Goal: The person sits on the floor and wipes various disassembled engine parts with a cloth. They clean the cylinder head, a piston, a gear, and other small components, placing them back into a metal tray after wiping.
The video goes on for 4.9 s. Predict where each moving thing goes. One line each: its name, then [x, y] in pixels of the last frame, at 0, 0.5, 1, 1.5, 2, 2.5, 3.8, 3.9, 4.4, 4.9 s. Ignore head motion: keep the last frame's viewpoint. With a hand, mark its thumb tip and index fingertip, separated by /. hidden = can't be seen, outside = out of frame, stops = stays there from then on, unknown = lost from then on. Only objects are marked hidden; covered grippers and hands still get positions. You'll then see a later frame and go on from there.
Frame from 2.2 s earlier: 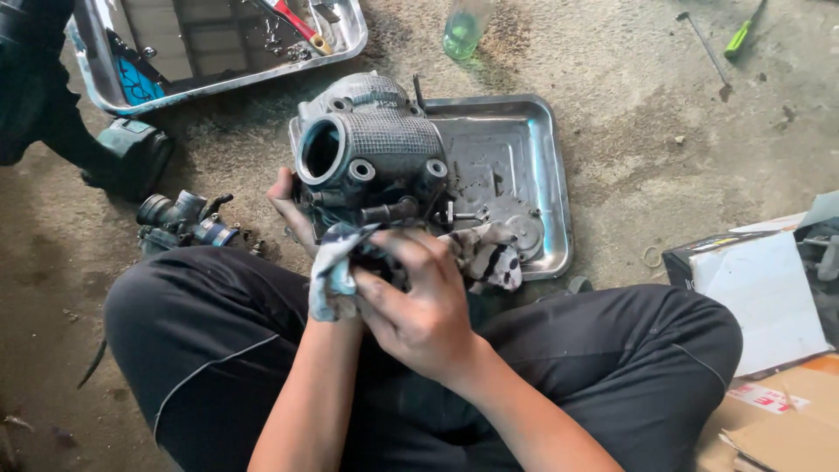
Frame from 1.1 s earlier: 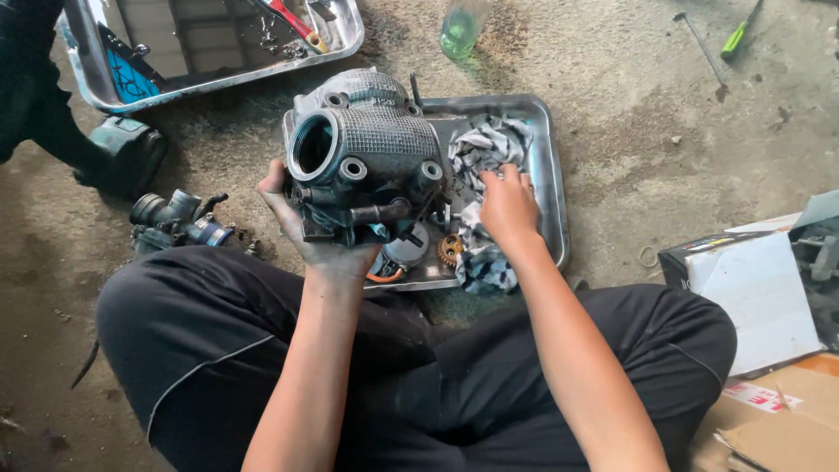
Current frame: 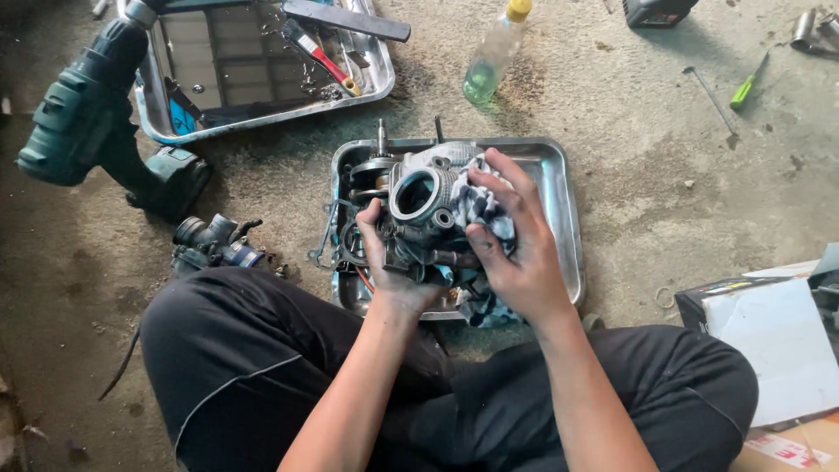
gray metal cylinder head: [439, 212] [450, 220] [483, 247] [458, 229] [448, 229] [455, 231] [499, 240] [516, 236] [528, 256] [546, 244]
black and white striped cloth: [485, 216] [554, 204] [545, 187] [541, 201] [497, 301] [490, 305] [452, 272] [455, 268] [495, 225] [519, 248]
left hand: [369, 199]/[424, 179] [374, 199]/[423, 182] [405, 208]/[457, 202] [389, 205]/[430, 199] [375, 201]/[416, 191] [382, 199]/[428, 191] [443, 226]/[438, 205] [443, 223]/[444, 206] [481, 229]/[490, 206] [507, 269]/[514, 236]
right hand: [475, 223]/[478, 177] [554, 186]/[570, 161] [555, 171]/[541, 163] [566, 176]/[551, 160] [514, 222]/[493, 229] [501, 217]/[477, 207] [550, 254]/[533, 226] [565, 256]/[543, 229] [570, 253]/[532, 236] [599, 255]/[556, 231]

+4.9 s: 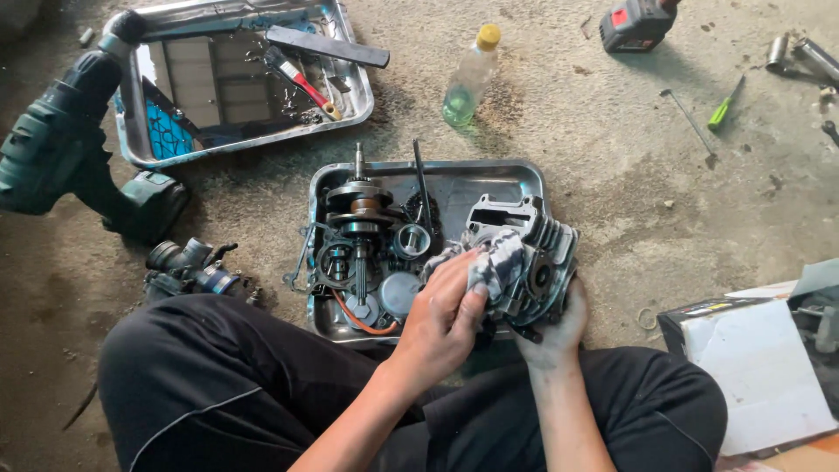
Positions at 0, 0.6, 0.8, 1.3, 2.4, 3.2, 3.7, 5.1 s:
gray metal cylinder head: [524, 262] [499, 270] [512, 260] [513, 256] [478, 267] [482, 260] [489, 259] [474, 270]
black and white striped cloth: [490, 269] [454, 271] [483, 267] [486, 257] [449, 299] [352, 262] [455, 283] [437, 302]
left hand: [478, 290]/[486, 256] [464, 263]/[460, 244] [470, 271]/[471, 253] [491, 307]/[497, 263] [427, 293]/[467, 253] [306, 202]/[326, 185] [457, 291]/[460, 242] [423, 289]/[444, 242]
right hand: [577, 274]/[534, 249] [547, 274]/[518, 254] [546, 274]/[522, 256] [534, 270]/[529, 249] [498, 283]/[505, 246] [511, 277]/[508, 243] [512, 274]/[510, 243] [498, 279]/[509, 243]

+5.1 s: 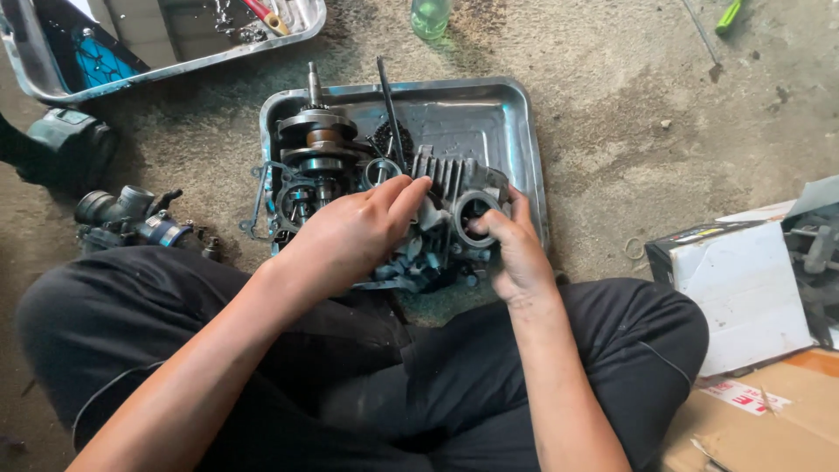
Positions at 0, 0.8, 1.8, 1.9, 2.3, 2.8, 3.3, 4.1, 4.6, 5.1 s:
gray metal cylinder head: [456, 212] [457, 210] [457, 210] [456, 210] [453, 213] [457, 214] [491, 215] [492, 206] [454, 203] [461, 196]
black and white striped cloth: [413, 249] [406, 228] [371, 234] [374, 235] [394, 248] [418, 205] [265, 179] [426, 180] [363, 189] [359, 194]
left hand: [397, 235]/[419, 181] [427, 238]/[402, 184] [378, 194]/[377, 192] [383, 201]/[371, 198] [414, 213]/[415, 212] [428, 213]/[434, 167] [182, 91]/[205, 101] [451, 242]/[448, 202] [399, 218]/[400, 207] [417, 213]/[419, 200]
right hand: [482, 222]/[495, 181] [481, 221]/[492, 178] [488, 219]/[497, 176] [488, 218]/[497, 176] [474, 222]/[490, 176] [475, 227]/[484, 177] [537, 204]/[502, 176] [519, 210]/[490, 186] [495, 213]/[486, 160] [504, 210]/[484, 178]

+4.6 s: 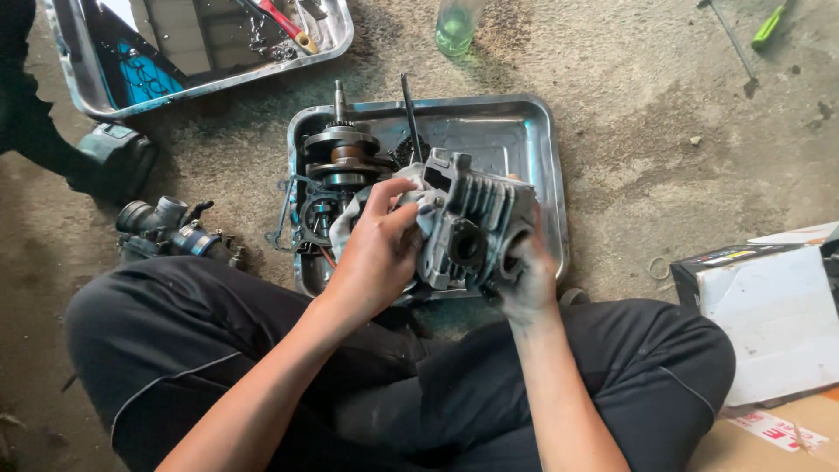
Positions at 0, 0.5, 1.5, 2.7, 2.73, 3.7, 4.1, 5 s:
gray metal cylinder head: [476, 223] [483, 215] [470, 263] [433, 275] [434, 275] [546, 164] [505, 139] [497, 149]
black and white striped cloth: [387, 207] [383, 213] [412, 214] [392, 208] [392, 209] [263, 164] [281, 144] [271, 160]
left hand: [421, 237]/[422, 226] [440, 234]/[442, 220] [422, 214]/[417, 187] [411, 254]/[422, 244] [412, 254]/[420, 248] [159, 82]/[190, 84] [189, 76]/[233, 70] [187, 78]/[224, 66]
right hand: [518, 236]/[510, 181] [526, 231]/[506, 198] [545, 241]/[501, 208] [446, 304]/[450, 214] [445, 303]/[449, 215] [547, 173]/[601, 118] [493, 148]/[548, 82] [485, 208]/[546, 190]

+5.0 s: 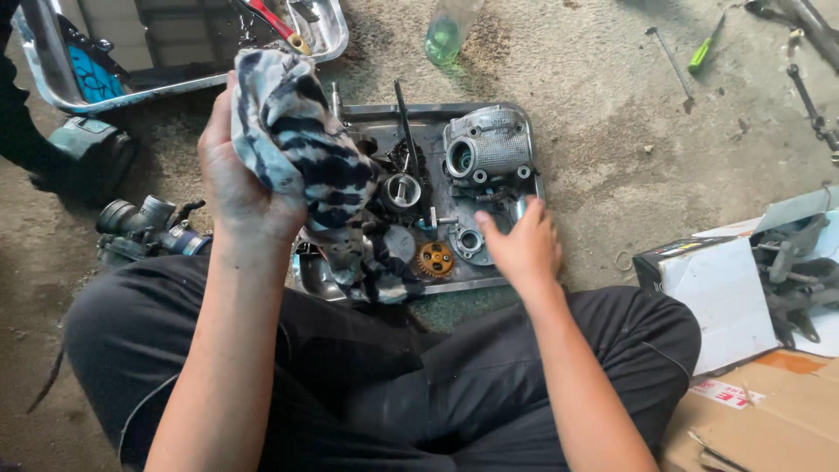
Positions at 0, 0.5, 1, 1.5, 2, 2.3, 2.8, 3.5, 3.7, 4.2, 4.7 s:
black and white striped cloth: [308, 157] [334, 172] [361, 176] [424, 211] [446, 247] [449, 266] [575, 219] [477, 198] [474, 215] [474, 219] [451, 229]
round gray metal engine cover: [478, 240] [482, 236] [501, 250] [492, 227] [515, 239] [532, 248] [559, 261] [620, 260] [560, 252] [513, 235] [474, 220]
left hand: [230, 75]/[272, 66] [272, 85]/[300, 80] [314, 103]/[349, 94] [426, 233]/[453, 229] [488, 253]/[477, 205] [411, 208]/[433, 218] [477, 246]/[469, 234] [272, 147]/[342, 120] [357, 181]/[418, 149] [484, 274]/[486, 248] [458, 258]/[468, 239]
right hand: [483, 208]/[536, 190] [449, 236]/[509, 208] [498, 262]/[512, 208] [546, 216]/[473, 197] [493, 243]/[453, 215] [457, 257]/[439, 225] [624, 218]/[573, 178] [688, 245]/[634, 180] [618, 228]/[555, 175] [526, 223]/[487, 208] [465, 226]/[485, 186]

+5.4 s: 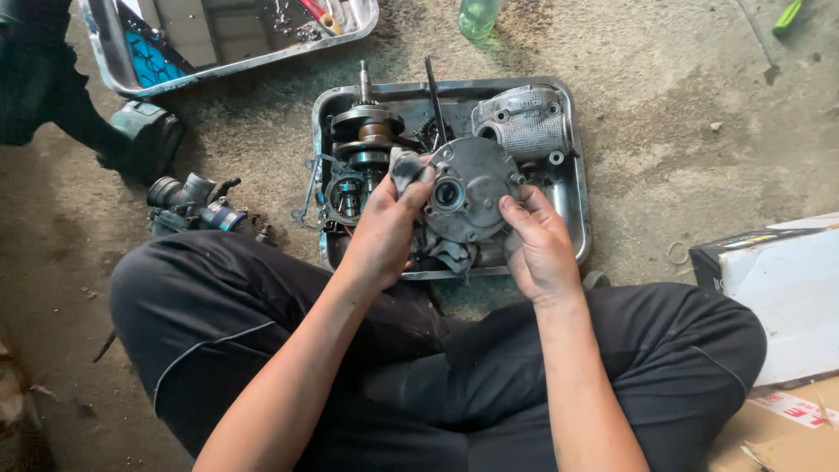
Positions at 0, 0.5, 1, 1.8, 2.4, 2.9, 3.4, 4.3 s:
black and white striped cloth: [422, 203] [418, 188] [403, 190] [441, 220] [434, 174] [476, 217] [402, 166] [320, 146]
round gray metal engine cover: [469, 190] [467, 191] [466, 182] [489, 218] [480, 239] [479, 259] [534, 221] [531, 216]
left hand: [438, 182]/[443, 165] [435, 189]/[435, 169] [387, 151]/[421, 146] [446, 189]/[459, 182] [440, 173]/[443, 153] [480, 215]/[474, 200] [348, 114]/[364, 126] [242, 92]/[264, 87]
right hand: [509, 201]/[508, 187] [520, 197]/[513, 195] [530, 188]/[507, 175] [540, 192]/[520, 189] [518, 203]/[507, 214] [498, 218]/[482, 218] [571, 207]/[558, 208] [566, 200]/[573, 199]

